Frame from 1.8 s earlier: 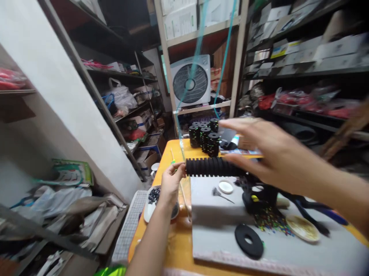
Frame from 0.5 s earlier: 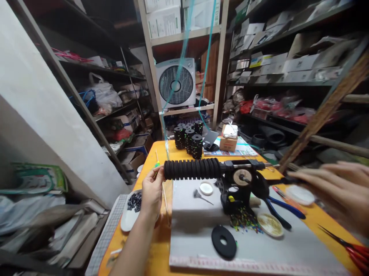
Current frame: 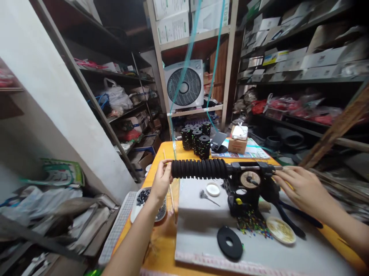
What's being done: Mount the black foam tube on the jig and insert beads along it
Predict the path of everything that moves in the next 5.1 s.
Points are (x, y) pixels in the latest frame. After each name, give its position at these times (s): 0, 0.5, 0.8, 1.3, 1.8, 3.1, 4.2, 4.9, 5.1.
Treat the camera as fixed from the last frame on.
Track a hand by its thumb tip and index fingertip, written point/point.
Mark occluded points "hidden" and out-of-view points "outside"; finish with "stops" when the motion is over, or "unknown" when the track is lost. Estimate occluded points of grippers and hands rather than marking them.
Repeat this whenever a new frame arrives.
left hand: (172, 162)/(172, 163) (170, 161)/(169, 155) (172, 161)/(172, 155) (202, 181)/(197, 167) (203, 182)/(195, 168) (161, 172)/(161, 166) (172, 170)/(171, 168) stops
right hand: (277, 180)/(274, 175) (287, 197)/(272, 193) unknown

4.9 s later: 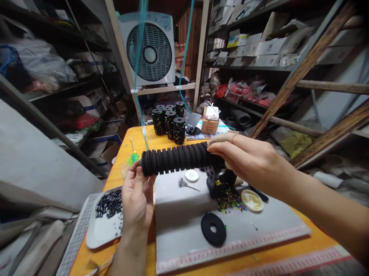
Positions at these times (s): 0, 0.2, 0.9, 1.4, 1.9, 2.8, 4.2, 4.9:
right hand: (223, 154)/(213, 151) (223, 154)/(212, 152) (254, 213)/(251, 214) (254, 212)/(247, 210) (214, 152)/(214, 149) (232, 191)/(226, 191) (206, 151)/(205, 153) (206, 151)/(204, 151)

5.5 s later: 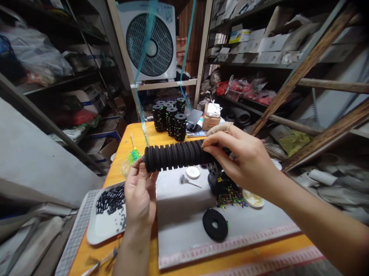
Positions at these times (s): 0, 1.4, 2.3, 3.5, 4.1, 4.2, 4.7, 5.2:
right hand: (211, 148)/(208, 148) (224, 206)/(221, 207) (208, 154)/(202, 152) (222, 203)/(220, 205) (201, 149)/(201, 143) (200, 149)/(200, 143) (200, 152)/(196, 152) (226, 226)/(230, 231)

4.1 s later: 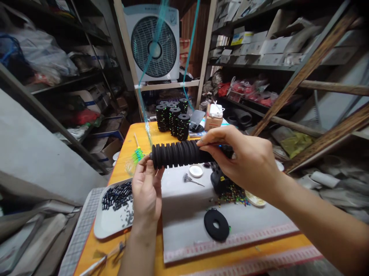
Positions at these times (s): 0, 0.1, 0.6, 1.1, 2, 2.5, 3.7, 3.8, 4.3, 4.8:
right hand: (208, 146)/(208, 140) (206, 147)/(207, 140) (207, 149)/(203, 149) (230, 222)/(234, 227) (210, 164)/(208, 162) (199, 149)/(198, 149) (211, 209)/(208, 208) (209, 209)/(206, 210) (193, 150)/(191, 148) (190, 153)/(189, 152)

